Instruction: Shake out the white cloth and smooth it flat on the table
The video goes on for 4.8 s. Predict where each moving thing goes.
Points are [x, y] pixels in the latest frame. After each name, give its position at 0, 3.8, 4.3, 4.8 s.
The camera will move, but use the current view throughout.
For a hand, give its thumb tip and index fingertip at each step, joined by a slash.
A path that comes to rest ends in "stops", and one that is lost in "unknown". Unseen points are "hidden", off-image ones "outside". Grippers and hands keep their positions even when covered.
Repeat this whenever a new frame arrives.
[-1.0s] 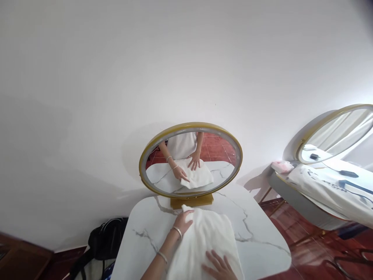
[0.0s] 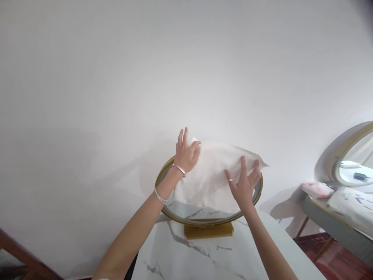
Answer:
white cloth with scalloped edges: [213, 176] hidden hidden [213, 160]

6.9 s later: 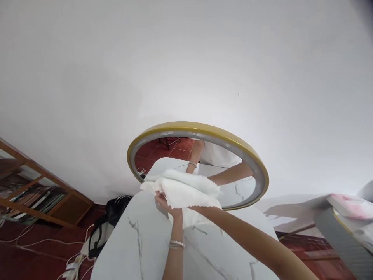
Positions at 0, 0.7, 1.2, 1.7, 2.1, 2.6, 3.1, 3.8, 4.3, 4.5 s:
white cloth with scalloped edges: [185, 196] [241, 205] [235, 165] [189, 139] [222, 166] [243, 224] outside outside outside outside
left hand: [168, 190]/[165, 192] [222, 207]/[223, 201] [223, 150]/[229, 148] [154, 136]/[151, 130] [211, 150]/[221, 147] [219, 222]/[230, 224] outside outside/[209, 274] outside outside

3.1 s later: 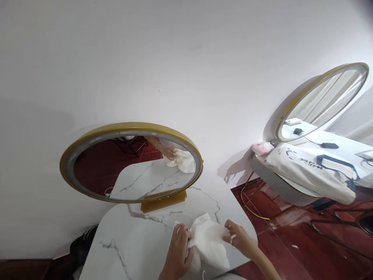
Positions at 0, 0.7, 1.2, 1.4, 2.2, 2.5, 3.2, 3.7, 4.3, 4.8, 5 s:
white cloth with scalloped edges: [207, 243] [205, 246] [203, 252] [202, 258] [232, 251] [231, 245] [217, 229] [213, 224] [209, 213] [212, 214] [210, 204]
left hand: [189, 247]/[193, 245] [182, 253]/[183, 241] [180, 260]/[177, 263] [178, 264]/[172, 275] outside [182, 216]/[181, 223] [190, 206]/[189, 198] [199, 198]/[192, 190] [194, 189]/[192, 186] [207, 193]/[209, 184] [211, 183]/[210, 175]
right hand: [224, 234]/[226, 230] [226, 224]/[226, 225] [227, 226]/[228, 227] [234, 222]/[235, 223] unknown

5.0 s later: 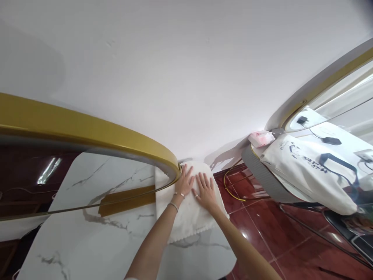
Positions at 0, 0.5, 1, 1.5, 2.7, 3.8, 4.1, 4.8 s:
white cloth with scalloped edges: [189, 202] [190, 209] [191, 200] [194, 226] [157, 244] [123, 258] [97, 271] [88, 257]
left hand: [193, 177]/[193, 168] [185, 230]/[183, 214] [185, 221]/[184, 206] [188, 257]/[186, 238] [144, 216]/[136, 204] [138, 222]/[138, 206] [119, 230]/[120, 213] [85, 226]/[85, 213]
right hand: [195, 189]/[196, 176] [204, 211]/[207, 195] [204, 207]/[208, 192] [212, 244]/[214, 227] [171, 263]/[167, 241] outside/[117, 278] outside [103, 228]/[103, 211]

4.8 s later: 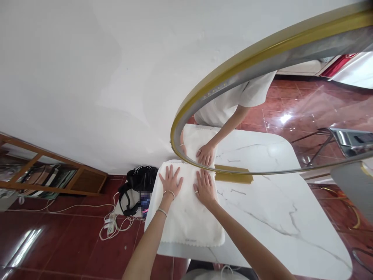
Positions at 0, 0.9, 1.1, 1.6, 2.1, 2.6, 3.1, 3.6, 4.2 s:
white cloth with scalloped edges: [186, 201] [184, 200] [185, 194] [176, 193] [180, 207] [175, 196] [181, 211] [204, 213] [193, 218]
left hand: [181, 178]/[179, 168] [189, 182]/[188, 170] [189, 176]/[187, 165] [164, 190]/[162, 179] [168, 217]/[169, 203] [162, 204]/[162, 193] [180, 204]/[184, 192] [226, 198]/[231, 186] [197, 194]/[194, 182]
right hand: [195, 185]/[197, 172] [192, 181]/[193, 169] [192, 176]/[192, 165] [177, 189]/[175, 180] [187, 218]/[185, 202] [177, 209]/[178, 192] [186, 229]/[186, 209] [215, 233]/[215, 214] [200, 238]/[201, 214]

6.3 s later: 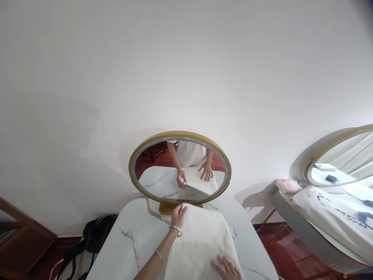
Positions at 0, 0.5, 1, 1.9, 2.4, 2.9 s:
white cloth with scalloped edges: [201, 243] [178, 195] [190, 157] [170, 168] [173, 197] [167, 173]
left hand: [190, 205]/[189, 210] [181, 160]/[189, 158] [174, 126]/[181, 127] [138, 157]/[134, 147] [159, 196]/[146, 192] [157, 162]/[156, 152]

